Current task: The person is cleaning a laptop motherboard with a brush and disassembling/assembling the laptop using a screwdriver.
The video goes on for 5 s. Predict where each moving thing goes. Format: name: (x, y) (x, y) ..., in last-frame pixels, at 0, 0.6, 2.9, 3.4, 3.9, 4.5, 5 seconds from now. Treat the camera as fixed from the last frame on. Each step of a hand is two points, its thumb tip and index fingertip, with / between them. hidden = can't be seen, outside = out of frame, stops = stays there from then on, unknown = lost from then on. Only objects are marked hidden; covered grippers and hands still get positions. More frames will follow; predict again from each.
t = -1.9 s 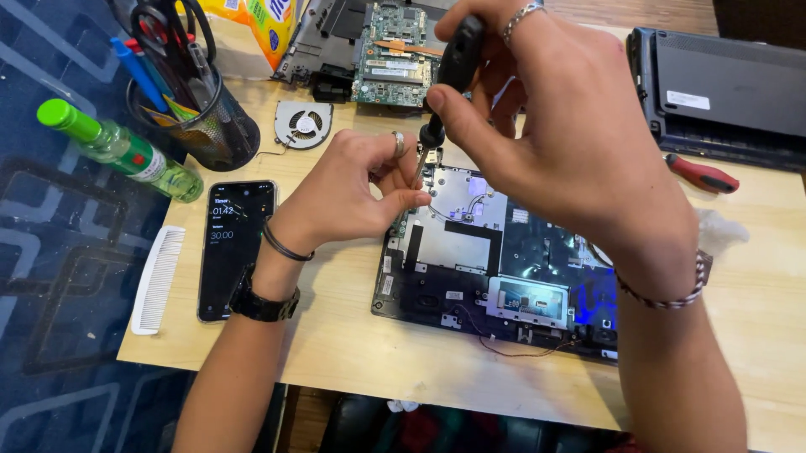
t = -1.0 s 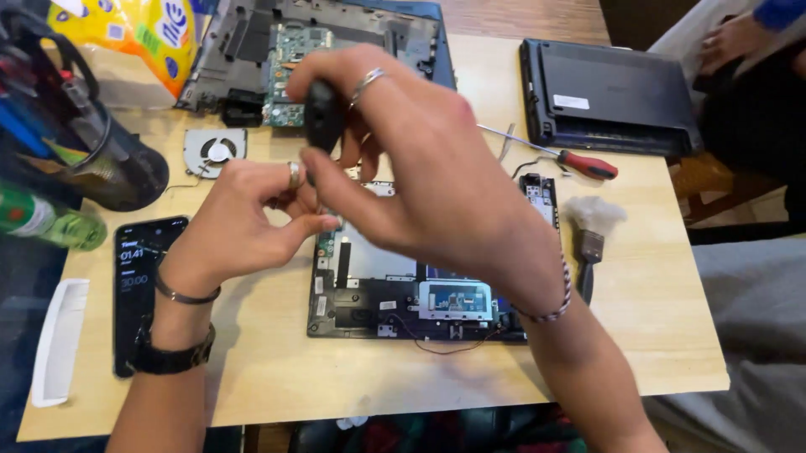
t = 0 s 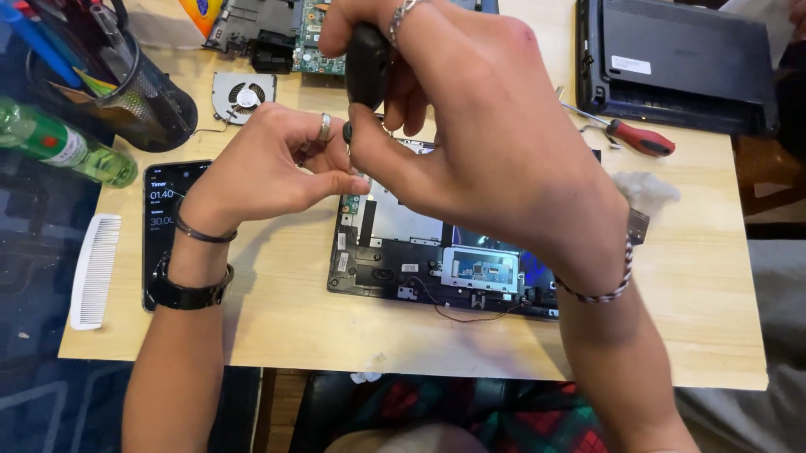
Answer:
black-handled screwdriver: (361, 94) (361, 102) hidden hidden hidden (389, 98) (378, 116)
left hand: (371, 188)/(335, 185) (373, 196)/(316, 183) (411, 139)/(405, 147) (393, 119)/(387, 132) (391, 134)/(385, 139) (370, 184)/(370, 182) (369, 189)/(358, 187)

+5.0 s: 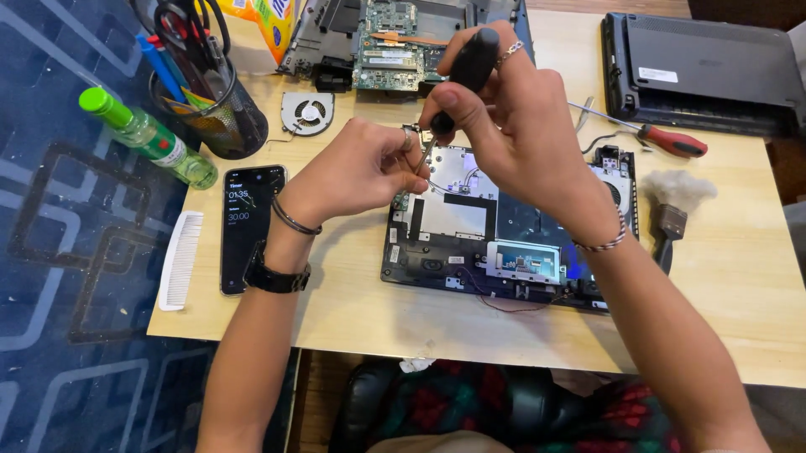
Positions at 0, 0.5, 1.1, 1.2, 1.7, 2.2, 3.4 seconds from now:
black-handled screwdriver: (453, 107) (442, 113) (408, 106) (406, 106) (390, 118) (412, 115) (432, 93)
left hand: (423, 186)/(415, 183) (417, 184)/(403, 184) (422, 185)/(423, 172) (418, 176)/(421, 180) (418, 194)/(352, 168) (416, 171)/(417, 166) (424, 170)/(413, 167)
right hand: (439, 89)/(451, 75) (424, 101)/(434, 82) (405, 93)/(373, 53) (409, 98)/(373, 37) (630, 82)/(625, 79) (570, 106)/(578, 105) (421, 107)/(422, 45)

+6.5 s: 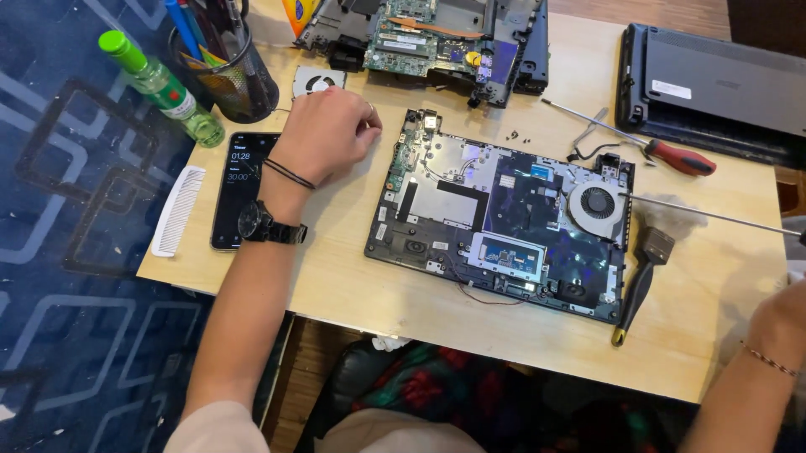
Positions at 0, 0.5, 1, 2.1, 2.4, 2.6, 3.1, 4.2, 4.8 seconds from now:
black-handled screwdriver: hidden hidden (745, 198) (470, 43) (473, 40) (470, 38) (470, 35) (453, 47) (436, 39)
left hand: (374, 126)/(373, 134) (374, 143)/(373, 145) (384, 130)/(374, 129) (441, 121)/(442, 121) (444, 123)/(443, 124) (442, 121)/(441, 123) (442, 120)/(444, 118) (408, 125)/(398, 133) (405, 129)/(394, 136)

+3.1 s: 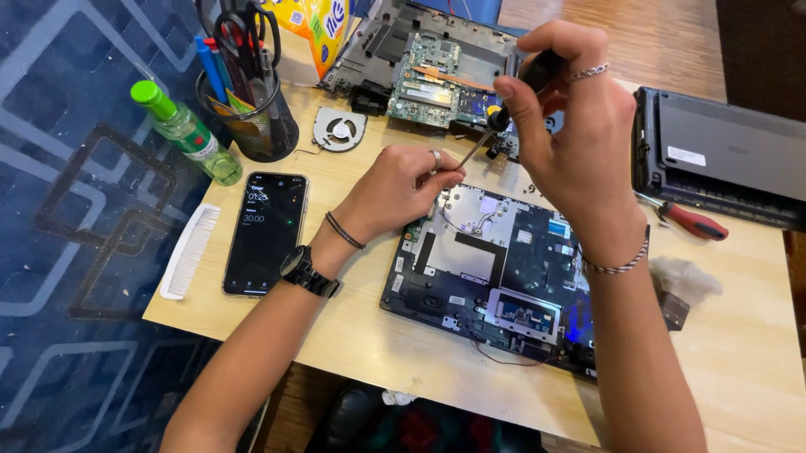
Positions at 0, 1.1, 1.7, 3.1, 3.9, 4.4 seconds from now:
black-handled screwdriver: (502, 116) (490, 135) (473, 127) (494, 101) (567, 96) (712, 96)
left hand: (461, 178)/(463, 175) (425, 176)/(414, 184) (421, 180)/(410, 187) (428, 180)/(407, 189) (446, 192)/(439, 191) (398, 158)/(384, 163)
right hand: (503, 73)/(529, 51) (470, 137)/(474, 106) (446, 124)/(454, 106) (459, 117)/(476, 75) (532, 75)/(571, 40) (743, 53)/(769, 37)

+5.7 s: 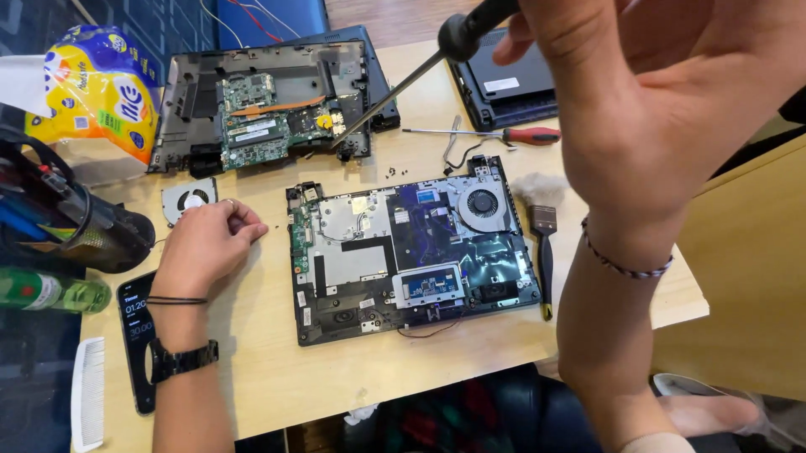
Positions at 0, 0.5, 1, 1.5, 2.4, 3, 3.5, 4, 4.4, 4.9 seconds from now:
black-handled screwdriver: (456, 40) (523, 8) (363, 75) (493, 35) outside outside (421, 30) (460, 68) (468, 64) (501, 83)
small narrow green circuit board: (301, 242) (301, 242) (301, 242) (301, 242) (301, 242) (301, 242) (301, 242) (301, 242) (305, 228) (297, 216)
left hand: (260, 226)/(255, 234) (270, 227)/(263, 231) (270, 211)/(266, 221) (316, 267)/(280, 230) (315, 261)/(297, 198) (323, 259)/(279, 247) (318, 249)/(277, 245) (312, 274)/(300, 190) (304, 257)/(306, 220) (296, 248)/(288, 243)
right hand: outside outside (350, 35)/outside outside outside outside outside outside outside (611, 27)/outside

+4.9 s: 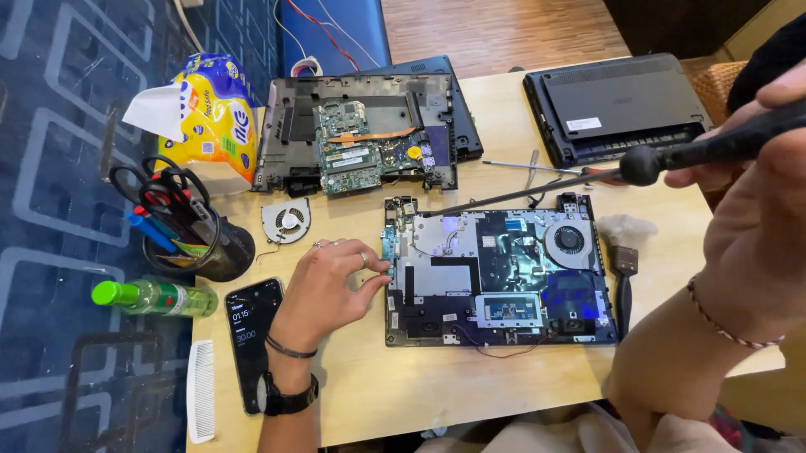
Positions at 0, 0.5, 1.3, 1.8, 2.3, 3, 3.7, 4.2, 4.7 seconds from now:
black-handled screwdriver: (640, 166) (626, 170) (783, 190) outside (784, 223) (614, 168) (583, 148) (562, 146) (504, 166)
small narrow green circuit board: (389, 249) (389, 239) (341, 243) stops
left hand: (389, 281)/(382, 275) (383, 278)/(371, 282) (332, 273)/(325, 279) (324, 263)/(322, 268) (308, 236)/(316, 228) (444, 231)/(449, 221) (453, 202)/(441, 221) (425, 210)/(426, 217) (435, 208)/(438, 210)
right hand: (785, 146)/(759, 99) (766, 144)/outside outside outside outside (675, 119)/(696, 80) (636, 110)/(658, 77) (588, 113)/(604, 84) (514, 123)/(524, 96)

